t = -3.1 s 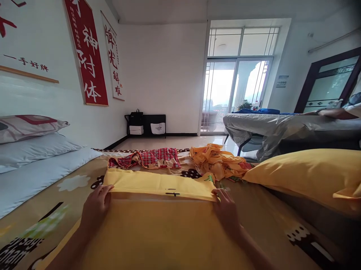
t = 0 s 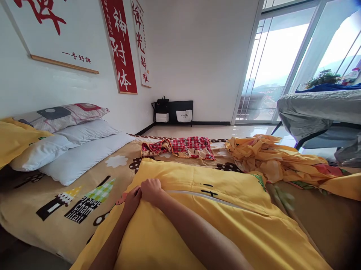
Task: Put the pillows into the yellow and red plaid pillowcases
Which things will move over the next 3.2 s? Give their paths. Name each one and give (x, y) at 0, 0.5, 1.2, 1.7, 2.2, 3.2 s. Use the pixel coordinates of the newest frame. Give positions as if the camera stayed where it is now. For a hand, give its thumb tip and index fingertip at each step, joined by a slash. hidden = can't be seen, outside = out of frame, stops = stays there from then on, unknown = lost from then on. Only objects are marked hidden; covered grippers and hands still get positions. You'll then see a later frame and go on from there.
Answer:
left hand: (143, 187)/(143, 194) (142, 190)/(145, 187) (142, 189)/(143, 191) (142, 189)/(144, 191) (145, 190)/(146, 190) (139, 178)/(142, 189)

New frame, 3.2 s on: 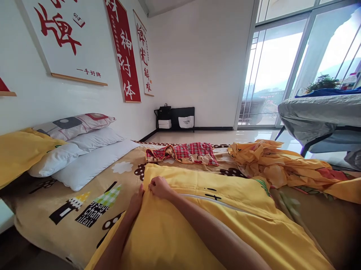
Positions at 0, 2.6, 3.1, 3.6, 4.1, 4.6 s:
right hand: (151, 186)/(150, 190) (156, 191)/(158, 192) (155, 189)/(155, 190) (154, 193)/(156, 195) (155, 190)/(154, 192) (157, 188)/(159, 189)

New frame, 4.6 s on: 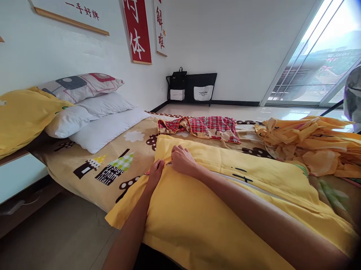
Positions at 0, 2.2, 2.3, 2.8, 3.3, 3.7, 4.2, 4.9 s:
left hand: (165, 160)/(161, 168) (164, 160)/(165, 165) (164, 161)/(165, 165) (234, 188)/(246, 177) (264, 181)/(256, 185) (270, 185)/(266, 186) (305, 193)/(292, 193) (307, 199)/(307, 198)
right hand: (172, 160)/(173, 162) (257, 179)/(256, 185) (265, 183)/(261, 188) (279, 188)/(278, 195) (296, 191)/(292, 197) (320, 205)/(318, 211) (335, 212)/(330, 216) (322, 210)/(314, 210)

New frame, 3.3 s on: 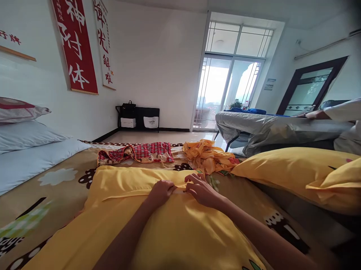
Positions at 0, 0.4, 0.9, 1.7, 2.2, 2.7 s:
left hand: (175, 188)/(174, 193) (179, 189)/(179, 191) (195, 189)/(193, 191) (198, 192)/(200, 191) (194, 190)/(196, 192) (196, 189)/(195, 193)
right hand: (189, 189)/(189, 193) (201, 193)/(201, 197) (207, 194)/(206, 198) (205, 196)/(203, 198) (200, 194)/(197, 195) (202, 197)/(200, 200)

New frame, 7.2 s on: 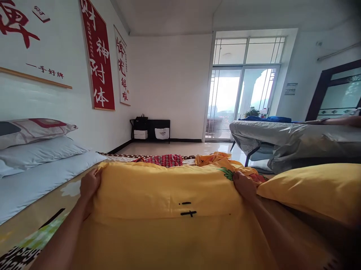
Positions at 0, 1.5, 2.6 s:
pillow in yellow rabbit-print pillowcase: (168, 236) (168, 248) (172, 242)
right hand: (234, 175)/(233, 179) (200, 192)/(199, 191) (275, 258)/(273, 249)

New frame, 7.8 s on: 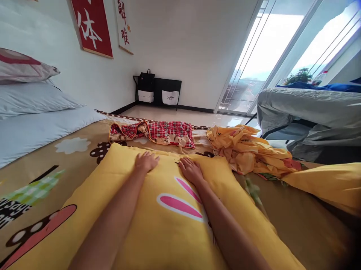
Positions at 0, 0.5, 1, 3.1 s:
left hand: (159, 157)/(155, 155) (130, 154)/(128, 153) (121, 155)/(120, 154) (83, 186)/(78, 180)
right hand: (179, 162)/(178, 159) (211, 164)/(211, 161) (216, 161)/(216, 154) (257, 221)/(247, 204)

